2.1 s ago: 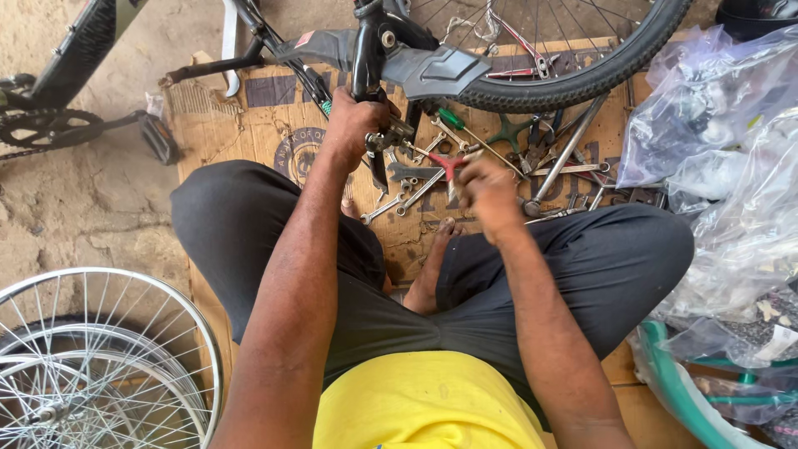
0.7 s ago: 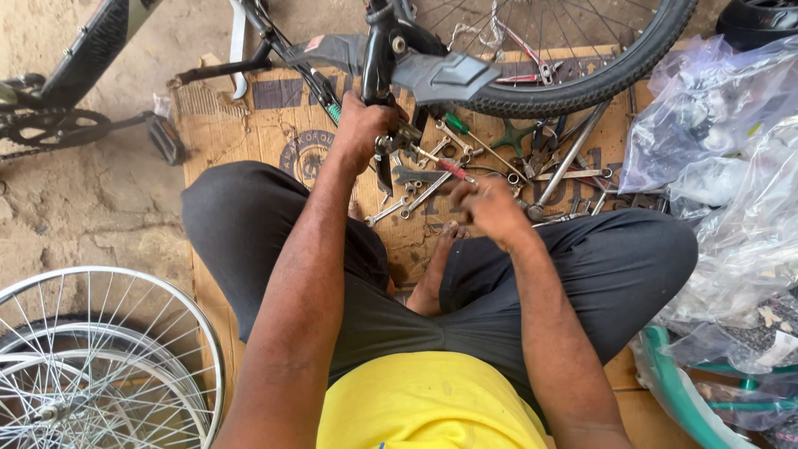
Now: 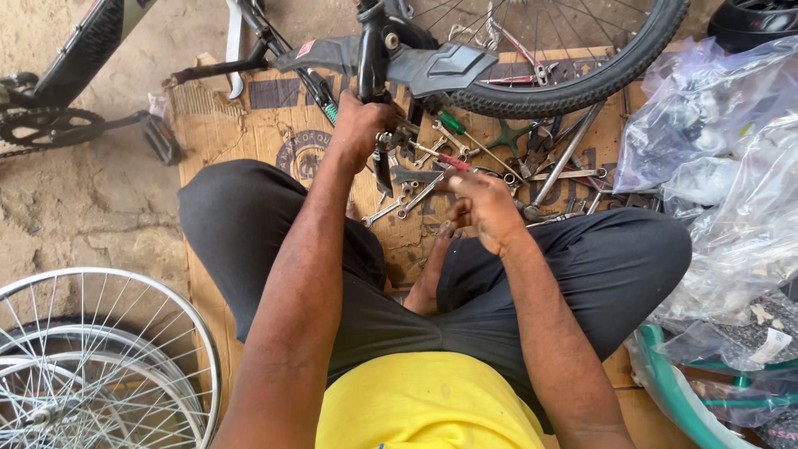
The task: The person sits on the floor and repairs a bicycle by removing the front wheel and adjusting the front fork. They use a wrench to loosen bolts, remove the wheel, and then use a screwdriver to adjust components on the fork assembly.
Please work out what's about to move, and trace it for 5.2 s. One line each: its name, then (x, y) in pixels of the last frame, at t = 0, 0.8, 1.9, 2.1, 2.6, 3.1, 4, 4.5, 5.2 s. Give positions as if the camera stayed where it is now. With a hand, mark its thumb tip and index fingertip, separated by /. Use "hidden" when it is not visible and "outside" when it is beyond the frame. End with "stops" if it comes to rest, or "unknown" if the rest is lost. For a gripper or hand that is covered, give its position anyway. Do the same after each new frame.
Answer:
black bicycle fork with grey mudguard: (374, 62) (379, 58) (374, 60) (385, 54) (382, 59) (393, 67) (374, 61) (371, 58) (373, 65)
red three-way Y wrench: (454, 162) (450, 188) (463, 157) (479, 140) (466, 153) (465, 155) (469, 145) (467, 142) (467, 149)
left hand: (392, 113)/(392, 109) (396, 94)/(386, 90) (398, 100)/(385, 91) (402, 104)/(392, 95) (399, 107)/(394, 97) (402, 113)/(397, 102) (397, 102)/(388, 98) stops
right hand: (455, 183)/(447, 179) (454, 186)/(444, 180) (463, 133)/(459, 134) (462, 137)/(463, 131) (458, 138)/(456, 127) (457, 140)/(452, 146) (499, 153)/(518, 129) (473, 165)/(458, 151) (460, 190)/(447, 177)

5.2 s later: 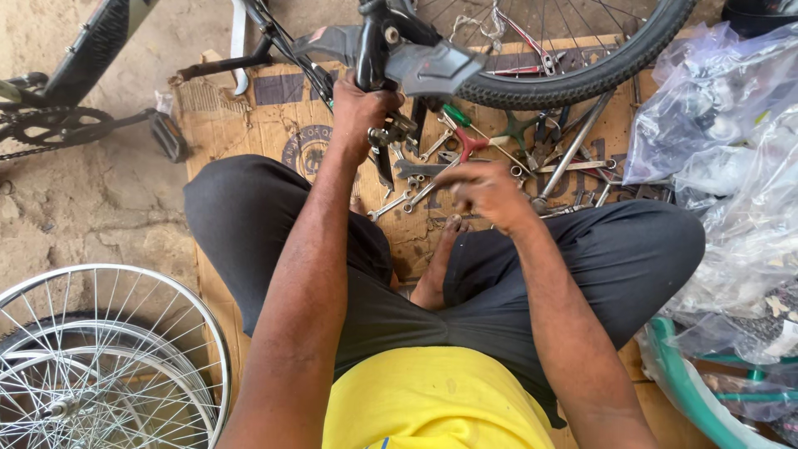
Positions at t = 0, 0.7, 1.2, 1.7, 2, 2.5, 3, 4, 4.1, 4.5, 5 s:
right hand: (462, 183)/(449, 171) (487, 142)/(480, 130) (483, 155)/(478, 134) (467, 173)/(460, 155) (484, 147)/(480, 131) (471, 162)/(473, 129) (456, 180)/(453, 165) (494, 143)/(486, 131) (486, 160)/(480, 146) (482, 160)/(477, 137) (472, 172)/(469, 145)

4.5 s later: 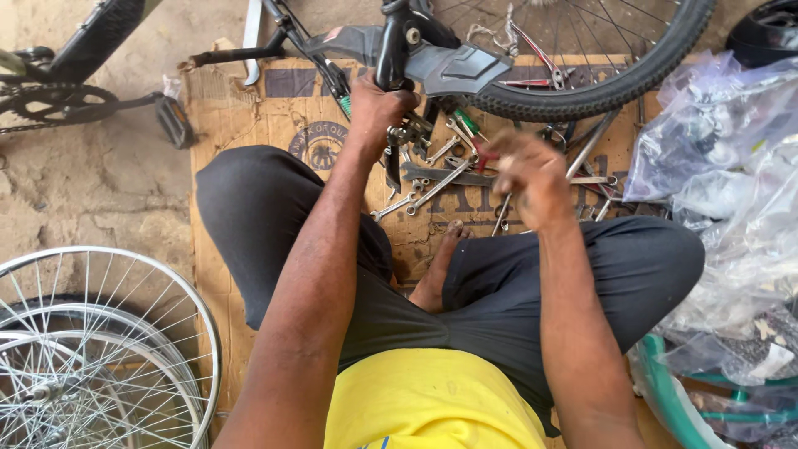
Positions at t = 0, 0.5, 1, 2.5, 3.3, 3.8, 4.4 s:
black bicycle fork with grey mudguard: (393, 57) (393, 54) (403, 57) (425, 63) (422, 69) stops
red three-way Y wrench: (484, 153) (486, 150) (492, 158) (473, 139) (473, 184) stops
metal disc brake caliper: (409, 132) (412, 128) (414, 132) (436, 131) hidden hidden hidden
left hand: (414, 96)/(405, 92) (415, 93)/(407, 89) (418, 99)/(410, 89) (436, 105)/(430, 98) stops
right hand: (496, 164)/(491, 141) (484, 176)/(483, 149) (504, 181)/(486, 173) (470, 127)/(470, 125) (425, 204)/(418, 202) (395, 230)/(394, 229) (406, 214)/(408, 213)

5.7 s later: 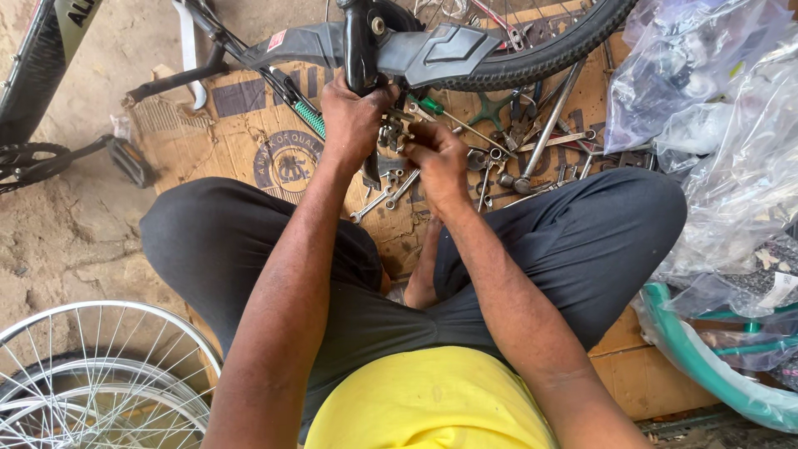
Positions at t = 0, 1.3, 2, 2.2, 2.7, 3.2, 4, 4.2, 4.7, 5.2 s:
black bicycle fork with grey mudguard: (362, 55) (365, 57) (368, 54) (373, 63) (381, 64) (383, 59) (374, 54) (391, 64) (403, 64) (400, 58)
metal disc brake caliper: (394, 131) (400, 134) (399, 131) (409, 137) (412, 133) (409, 130) (401, 131) (391, 148) (399, 144) (416, 125)
left hand: (393, 88)/(382, 85) (396, 91)/(385, 87) (404, 90)/(391, 91) (410, 95)/(397, 101) (401, 98)/(395, 97) (407, 99)/(397, 96) (404, 98)/(386, 91) (408, 96)/(395, 98) (414, 87)/(401, 94) (412, 89)/(408, 86)
right hand: (410, 138)/(407, 134) (420, 134)/(414, 136) (407, 148)/(416, 116) (393, 141)/(400, 117) (398, 134)/(407, 127) (408, 149)/(414, 130) (383, 135)/(410, 90) (384, 140)/(399, 104) (392, 146)/(392, 107) (397, 145)/(403, 115)

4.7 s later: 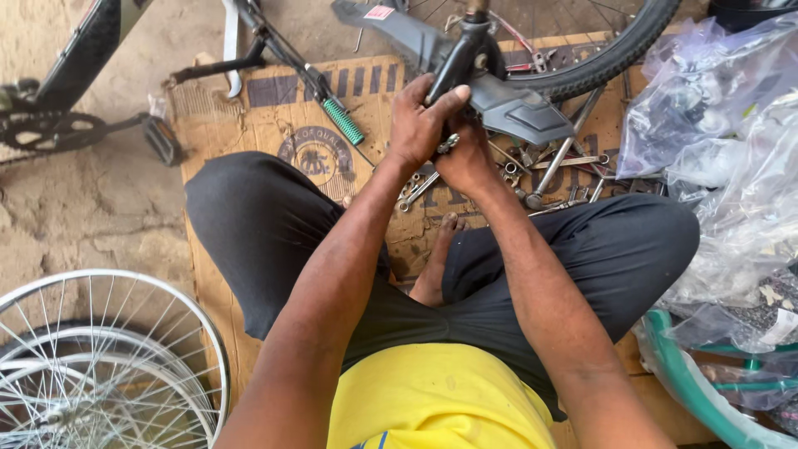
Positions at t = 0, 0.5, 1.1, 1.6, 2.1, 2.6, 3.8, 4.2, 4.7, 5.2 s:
black bicycle fork with grey mudguard: (456, 69) (454, 63) (400, 42) (409, 51) (415, 53) (422, 57) (399, 52) (420, 42) (413, 48) (468, 65)
metal disc brake caliper: (449, 142) (467, 125) (448, 163) (458, 162) (474, 148) (458, 148) stops
left hand: (465, 92)/(448, 97) (464, 93)/(457, 90) (418, 58)/(414, 79) (424, 64)/(420, 84) (434, 69)/(426, 85) (434, 69)/(427, 94) (402, 85)/(374, 61) (435, 56)/(432, 70) (432, 64)/(427, 90) (463, 80)/(441, 89)
right hand: (433, 146)/(437, 109) (437, 145)/(445, 118) (434, 182)/(441, 178) (442, 175)/(450, 166) (461, 158)/(468, 158) (508, 91)/(493, 89) (491, 101)/(478, 101) (471, 106)/(467, 112) (485, 66)/(482, 76) (435, 57)/(438, 61)

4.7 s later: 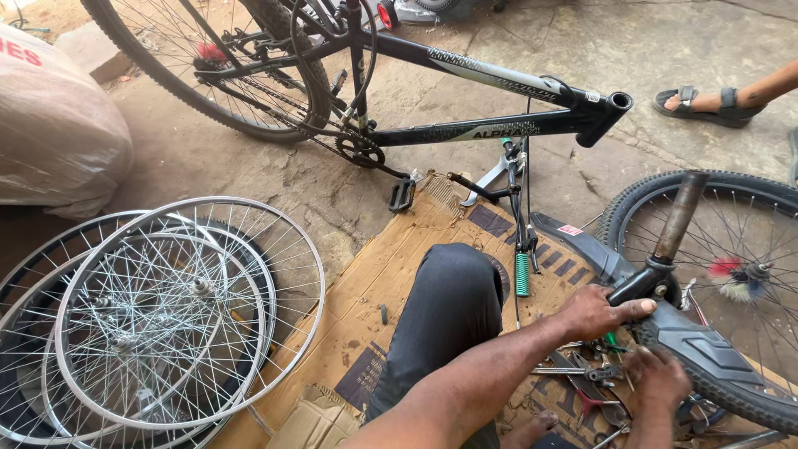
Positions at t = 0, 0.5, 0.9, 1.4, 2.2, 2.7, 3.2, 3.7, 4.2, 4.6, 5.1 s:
black bicycle fork with grey mudguard: (636, 293) (673, 335) (640, 312) (625, 319) (597, 303) (610, 307) (610, 296) (590, 320) (597, 327) (589, 313) (596, 315)
metal disc brake caliper: (605, 373) (605, 373) hidden hidden (634, 387) (634, 379) hidden hidden hidden hidden hidden
steel pliers: hidden hidden hidden hidden hidden hidden hidden hidden hidden (776, 402) (624, 353)
left hand: (649, 312)/(619, 324) (669, 340)/(630, 333) (628, 288)/(598, 290) (615, 334)/(591, 305) (575, 305)/(571, 271) (576, 301)/(588, 276) (575, 294)/(582, 274) (560, 333)/(556, 299) (567, 342)/(560, 325) (574, 354)/(557, 311) (578, 343)/(574, 305)
right hand: (668, 349)/(657, 353) (634, 311)/(631, 315) (608, 336)/(613, 340) (585, 344)/(591, 350) (627, 404)/(626, 392) (506, 400)/(504, 394) (595, 372)/(596, 368) (581, 369)/(589, 366) (664, 363)/(662, 361) (759, 383)/(752, 375) (631, 364)/(629, 352)

